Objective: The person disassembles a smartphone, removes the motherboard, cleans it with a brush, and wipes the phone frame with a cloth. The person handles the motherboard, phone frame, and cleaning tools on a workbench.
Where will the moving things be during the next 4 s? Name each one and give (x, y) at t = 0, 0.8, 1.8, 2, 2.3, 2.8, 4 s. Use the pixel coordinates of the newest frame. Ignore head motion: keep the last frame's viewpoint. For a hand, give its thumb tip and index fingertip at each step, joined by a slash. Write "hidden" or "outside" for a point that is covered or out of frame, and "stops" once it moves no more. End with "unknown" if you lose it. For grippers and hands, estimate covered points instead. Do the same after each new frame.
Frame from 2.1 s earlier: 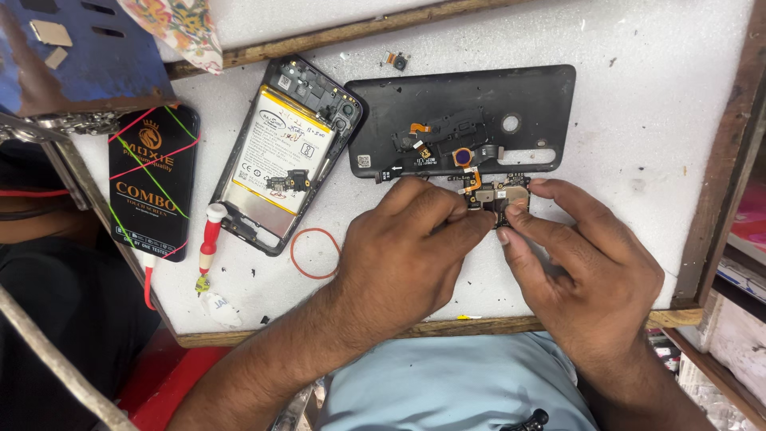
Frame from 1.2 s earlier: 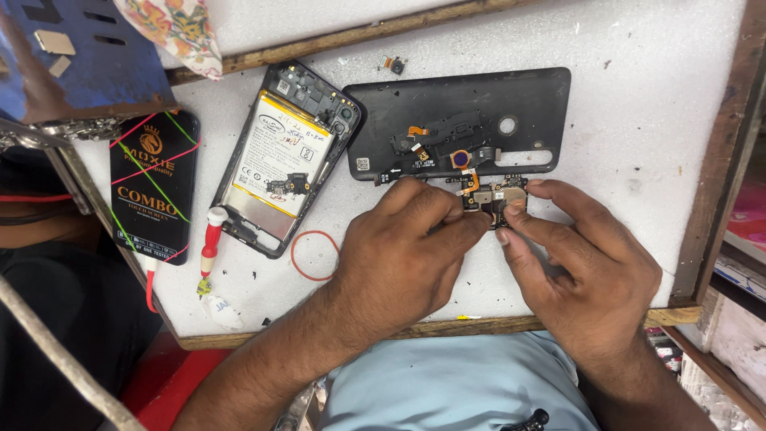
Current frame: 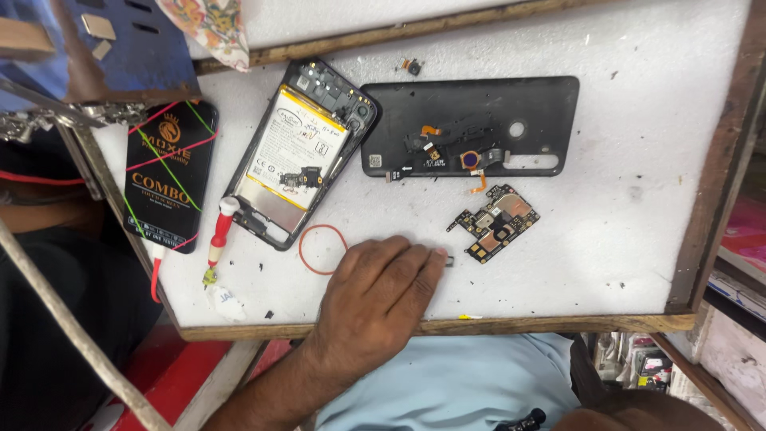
phone motherboard: (494, 223) (483, 229) (481, 229) (480, 229) (501, 239) stops
multi-camera module strip: (446, 260) (394, 232) stops
thin metal blade tool: hidden (440, 255) hidden hidden hidden (399, 265) hidden
left hand: (426, 284)/(437, 251) (432, 275)/(432, 232) (453, 268)/(455, 233) (452, 265)/(454, 232) (433, 262)/(437, 237) (393, 278)/(387, 252) (463, 261)/(470, 229)
right hand: (514, 292)/(528, 252) (464, 279)/(490, 231) (461, 276)/(489, 235) (460, 276)/(488, 236) (485, 275)/(504, 259) (497, 303)/(495, 291) (489, 279)/(508, 236)

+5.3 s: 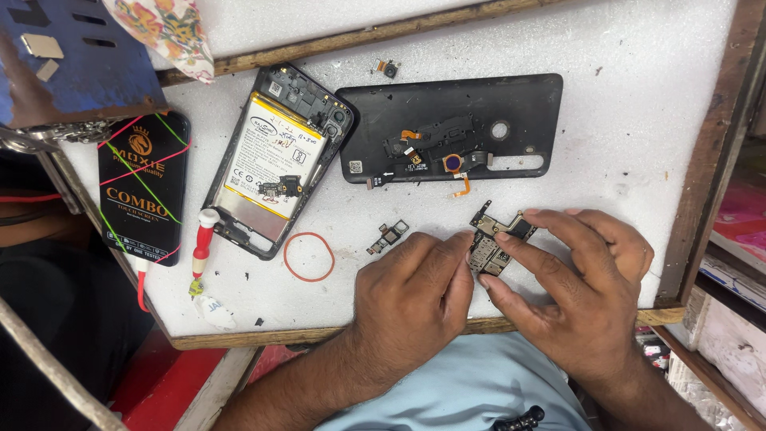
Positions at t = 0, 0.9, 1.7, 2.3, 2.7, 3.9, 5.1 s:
phone motherboard: (498, 242) (518, 251) (481, 329) (450, 394) (457, 399) (485, 278) (494, 242)
multi-camera module strip: (388, 237) (388, 237) (388, 237) (388, 237) (388, 237) (388, 237) (462, 371)
left hand: (464, 261)/(467, 235) (155, 236)/(142, 247) (369, 430)/(367, 409) outside/(433, 387) (429, 427)/(463, 411) (389, 344)/(375, 289) (443, 419)/(441, 418)
right hand: (482, 282)/(503, 237) (510, 277)/(548, 260) (519, 405)/(517, 354) (487, 376)/(476, 328) (473, 373)/(475, 362) (510, 285)/(504, 243) (526, 405)/(480, 326)

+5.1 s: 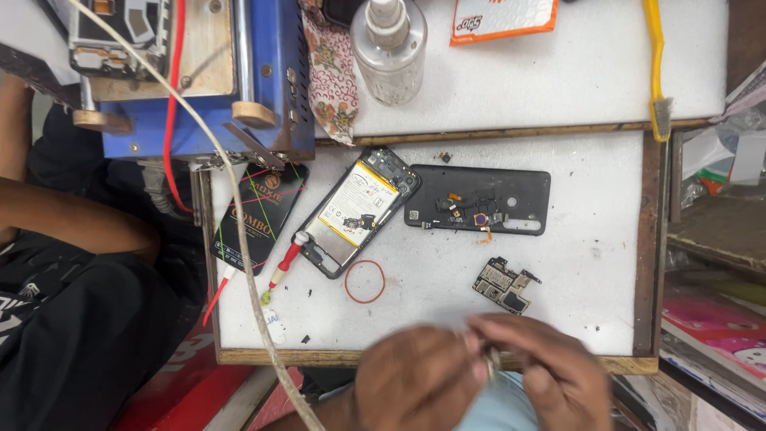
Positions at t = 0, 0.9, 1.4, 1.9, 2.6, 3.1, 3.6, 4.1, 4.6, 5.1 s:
multi-camera module strip: (488, 354) (487, 318) (496, 316) hidden hidden (506, 315) (499, 315) (492, 314) stops
yellow brush: (656, 60) (656, 60) (656, 60) (672, 147) (447, 319) (438, 326) (451, 324) (441, 310) (448, 317) (413, 322)
left hand: (480, 372)/(482, 357) (282, 269)/(271, 251) (502, 204)/(517, 162) (698, 254)/(723, 243) (465, 333)/(484, 296) (463, 338)/(485, 298) (465, 338)/(487, 305) (438, 319)/(445, 290) (465, 335)/(488, 304) (430, 325)/(442, 297)
right hand: (535, 381)/(497, 332) (498, 321)/(478, 305) (501, 320)/(487, 308) (500, 319)/(486, 300) (488, 326)/(476, 311) (501, 319)/(489, 302) (492, 328)/(478, 311) (498, 319)/(483, 305) (489, 325)/(478, 311) (492, 319)/(478, 297)

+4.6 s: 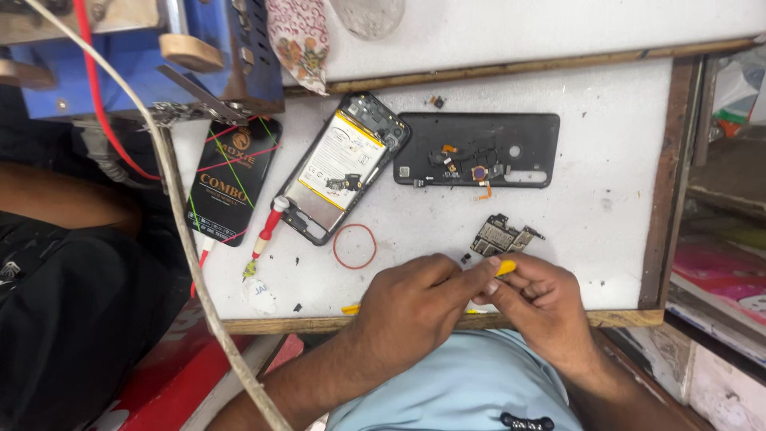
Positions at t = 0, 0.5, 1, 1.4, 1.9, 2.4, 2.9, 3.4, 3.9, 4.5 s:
multi-camera module strip: (491, 277) (489, 278) (449, 237) stops
yellow brush: (433, 290) (399, 293) (311, 293) (319, 298) (385, 299) (411, 312) (397, 309) (404, 306) (394, 316) (402, 308)
small black camera module: (450, 165) (450, 165) (450, 165) (442, 165) (452, 274) (470, 262) hidden hidden hidden hidden
left hand: (462, 300)/(487, 267) (424, 292)/(436, 261) (338, 275)/(337, 248) (346, 278)/(345, 252) (430, 298)/(423, 252) (429, 303)/(432, 239) (428, 312)/(462, 263) (436, 306)/(467, 259) (431, 310)/(466, 261) (436, 306)/(473, 260)
right hand: (489, 287)/(478, 273) (493, 281)/(478, 259) (450, 204)/(459, 178) (430, 179)/(448, 166) (458, 281)/(462, 281) (489, 272)/(472, 254) (477, 283)/(464, 264) (470, 281)/(457, 273) (479, 284)/(465, 269) (468, 284)/(454, 274)

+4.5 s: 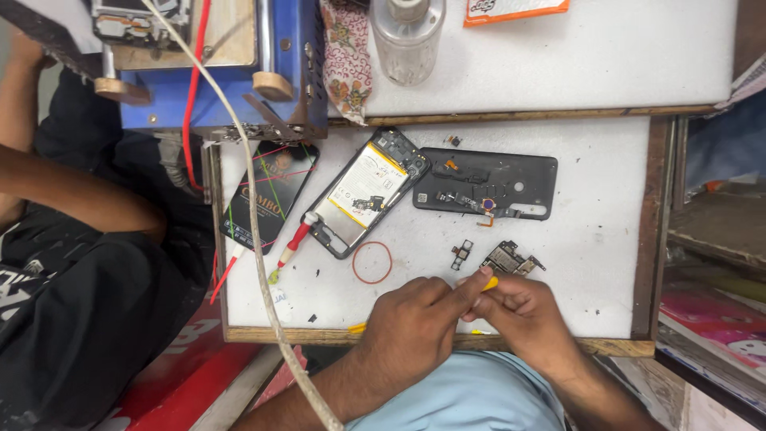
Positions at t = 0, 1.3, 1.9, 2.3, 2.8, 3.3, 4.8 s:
yellow brush: (429, 304) (422, 255) (354, 291) (368, 296) (435, 286) (428, 297) (418, 304)
small camera module with orange flex: (454, 140) (454, 140) (454, 220) (455, 272) (473, 284) hidden hidden
left hand: (452, 313)/(488, 269) (444, 259)/(437, 249) (385, 280)/(375, 262) (414, 300)/(411, 269) (444, 297)/(436, 269) (442, 315)/(472, 266) (440, 312)/(475, 267)
right hand: (477, 298)/(464, 290) (523, 263)/(519, 253) (446, 148)/(452, 139) (466, 270)/(454, 269) (490, 289)/(475, 277) (481, 294)/(465, 282) (485, 290)/(468, 279)

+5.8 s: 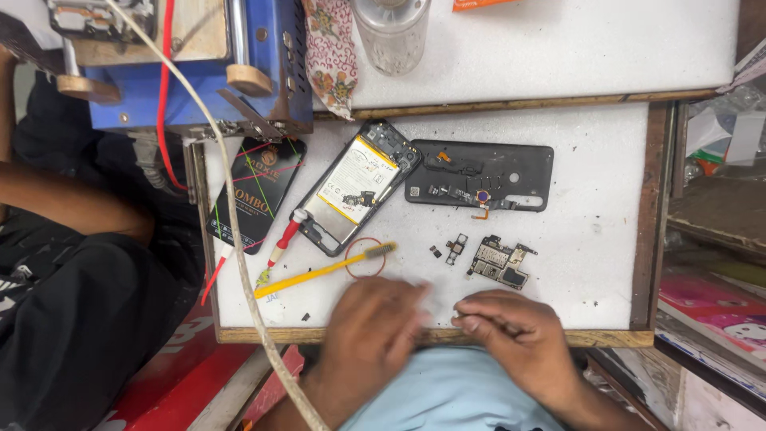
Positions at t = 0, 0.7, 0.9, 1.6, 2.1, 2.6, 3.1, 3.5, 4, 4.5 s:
phone motherboard: (502, 262) (502, 262) (502, 262) (519, 257) (527, 239) stops
multi-camera module strip: (456, 249) (456, 249) (456, 249) (456, 249) (456, 249) (456, 249) (450, 241) (465, 234) (486, 223) (486, 223)
small camera module with orange flex: (457, 315) (482, 319) (469, 305) (420, 255) (412, 255) (412, 255) (412, 255) (410, 252) (453, 245) (453, 245)
small black camera module: (436, 251) (436, 251) (436, 251) (436, 251) (436, 251) (436, 251) (436, 251) (430, 241) (457, 229) (457, 229)
phone display frame with metal plate: (102, 19) (102, 19) (102, 19) (102, 19) (102, 19) (102, 19) outside outside outside (201, 231)
left hand: (421, 316)/(425, 288) (473, 332)/(480, 307) (482, 340)/(487, 327) (443, 284)/(439, 258) (355, 234)/(344, 202) (305, 186)/(286, 134) outside outside outside (191, 297)/(182, 270)
right hand: (475, 323)/(464, 303) (564, 269)/(565, 254) (557, 274)/(574, 252) (512, 282)/(537, 250) (529, 265)/(541, 239) (535, 261)/(543, 243) (456, 295)/(449, 271) (430, 266)/(424, 249) (500, 249)/(498, 231) (541, 294)/(541, 281)

